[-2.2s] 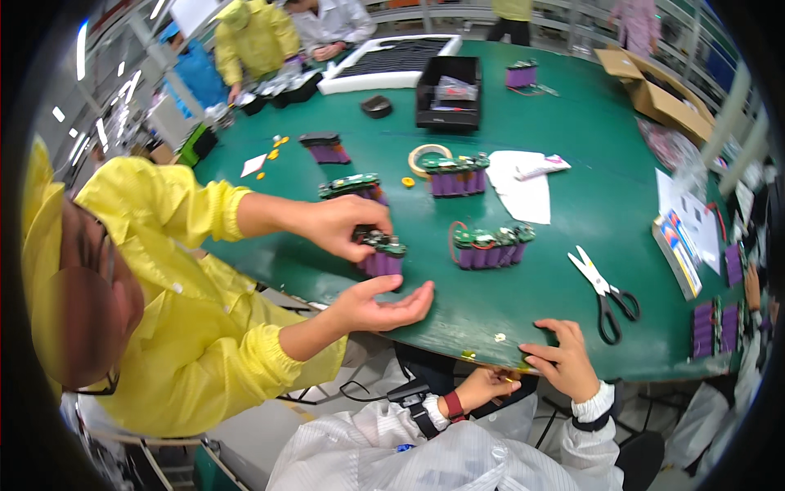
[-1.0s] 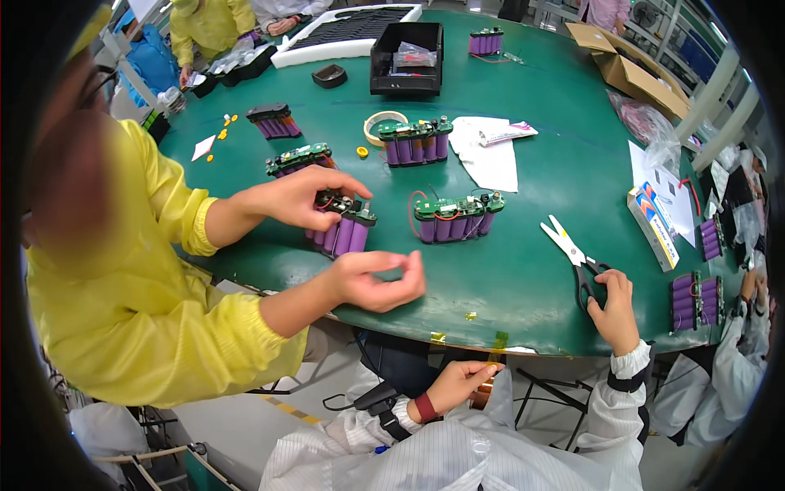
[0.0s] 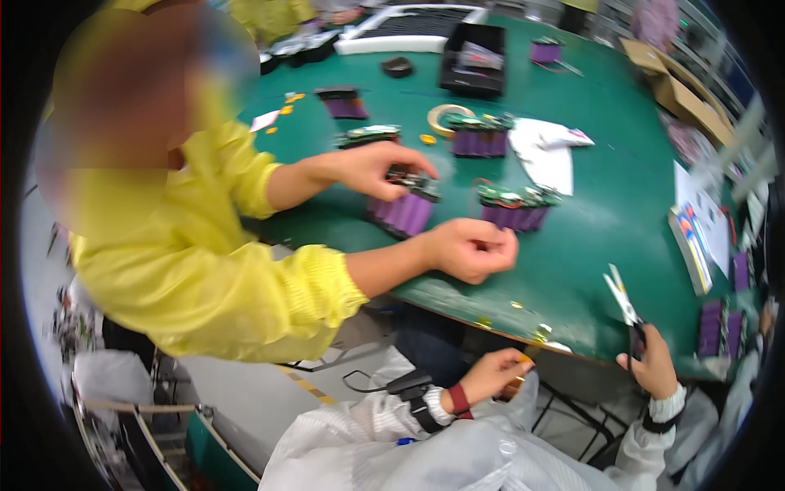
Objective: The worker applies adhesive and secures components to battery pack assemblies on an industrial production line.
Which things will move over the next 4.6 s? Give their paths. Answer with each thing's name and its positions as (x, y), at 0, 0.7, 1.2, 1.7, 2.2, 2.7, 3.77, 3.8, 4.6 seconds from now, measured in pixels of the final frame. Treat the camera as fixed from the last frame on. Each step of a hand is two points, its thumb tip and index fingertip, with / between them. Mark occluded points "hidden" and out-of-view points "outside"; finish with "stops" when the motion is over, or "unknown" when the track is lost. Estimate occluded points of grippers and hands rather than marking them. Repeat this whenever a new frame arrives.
black-handled scissors: (630, 317) (570, 372) (568, 364) (568, 365) (568, 364) (610, 296) (606, 283) stops
amber tape roll: (512, 385) (505, 395) (504, 394) (506, 395) (505, 394) (493, 400) (496, 369) (493, 369) (476, 353)
small piece of amber tape: hidden hidden hidden hidden hidden (533, 334) (539, 335) (540, 335) (556, 315)
left hand: (525, 366)/(529, 367) (522, 368)/(524, 375) (521, 368)/(523, 376) (522, 370)/(523, 377) (522, 371)/(522, 377) (513, 383)/(512, 389) (493, 384)/(501, 377) (494, 385)/(501, 378) (504, 366)/(493, 371)
right hand: (615, 363)/(637, 337) (577, 405)/(604, 393) (573, 398)/(607, 383) (576, 399)/(609, 382) (577, 395)/(606, 383) (615, 331)/(632, 311) (533, 350)/(528, 350) (535, 349)/(529, 350) (578, 314)/(583, 324)

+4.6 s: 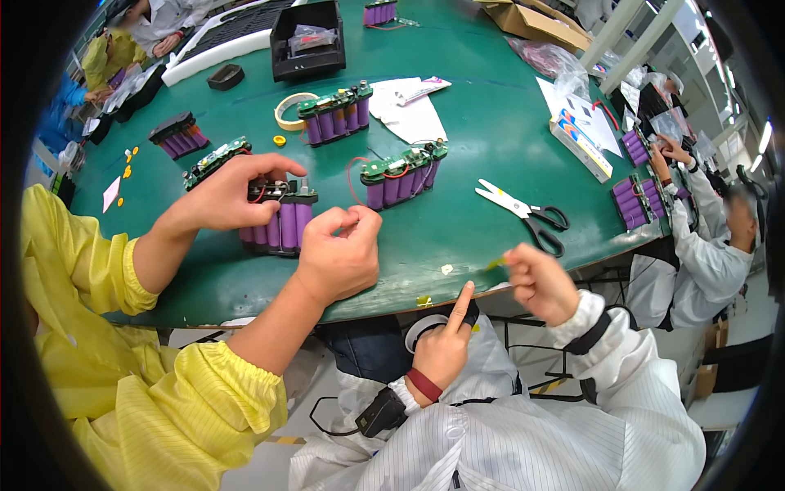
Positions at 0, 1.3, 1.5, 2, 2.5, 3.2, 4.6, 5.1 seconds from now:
black-handled scissors: (524, 211) (524, 211) (524, 211) (524, 211) (524, 211) (524, 211) (550, 296) (522, 305)
amber tape roll: (428, 333) hidden hidden (466, 365) (472, 360) (479, 347) (473, 351) (471, 350)
small piece of amber tape: (495, 263) (430, 288) (294, 234) stops
left hand: (463, 331)/(455, 341) (472, 339)/(474, 333) (468, 340)/(469, 337) (475, 330)/(477, 327) (481, 325)/(479, 322) (483, 322)/(479, 312) (473, 323)/(472, 325) (472, 326)/(471, 326)
right hand: (513, 252)/(523, 258) (454, 274)/(448, 284) (452, 275)/(439, 279) (485, 321)/(481, 305) (486, 317)/(489, 310) (478, 290)/(481, 275) (577, 330)/(565, 292) (545, 341)/(546, 304)

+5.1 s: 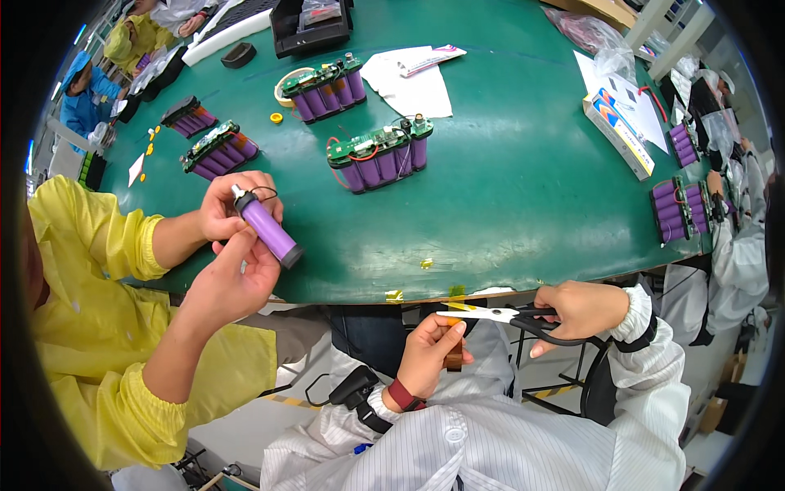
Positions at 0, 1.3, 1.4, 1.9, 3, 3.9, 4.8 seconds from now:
black-handled scissors: (510, 317) (503, 320) (503, 321) (508, 327) (559, 162) stops
amber tape roll: (454, 351) (454, 353) (454, 353) (456, 369) (485, 216) (454, 234) (443, 234)
left hand: (460, 326)/(460, 325) (461, 325)/(463, 321) (461, 324)/(464, 322) (468, 339)/(472, 335) (496, 233)/(479, 204) (479, 275)/(436, 227) (473, 275)/(429, 233)
right hand: (532, 362)/(550, 314) (526, 363)/(551, 316) (527, 362)/(551, 317) (534, 361)/(555, 319) (502, 268)/(505, 253) (497, 263)/(517, 258) (482, 270)/(502, 263)

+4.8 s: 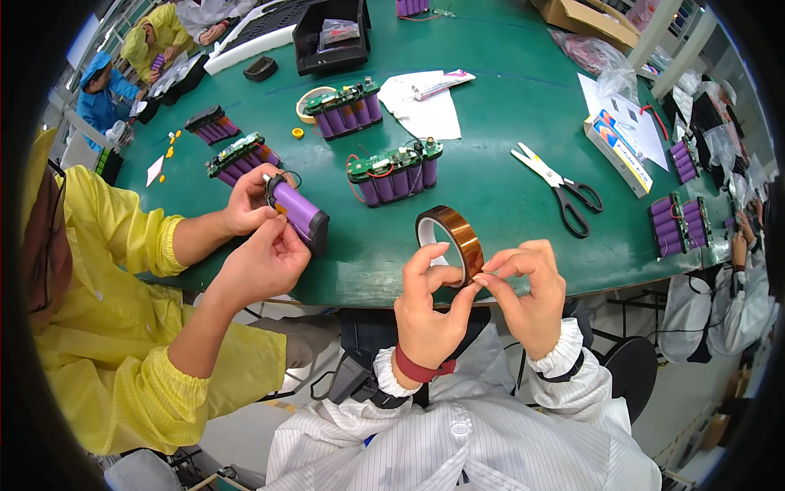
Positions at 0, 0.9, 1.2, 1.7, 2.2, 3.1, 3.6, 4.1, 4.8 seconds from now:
amber tape roll: (449, 245) (450, 249) (449, 246) (441, 248) (437, 247) (443, 261) (514, 361) (514, 355) (508, 329)
left hand: (475, 283)/(437, 244) (479, 284)/(443, 248) (476, 285)/(450, 256) (465, 282)/(451, 262) (465, 283)/(437, 256) (472, 294)/(438, 252) (526, 347)/(519, 320) (525, 325)/(510, 315) (515, 323)/(498, 303)
right hand: (483, 279)/(501, 272) (498, 273)/(500, 261) (494, 272)/(477, 259) (485, 270)/(463, 256) (489, 279)/(470, 252) (481, 291)/(486, 284) (528, 314)/(535, 308) (525, 292)/(532, 286) (525, 289)/(540, 254)

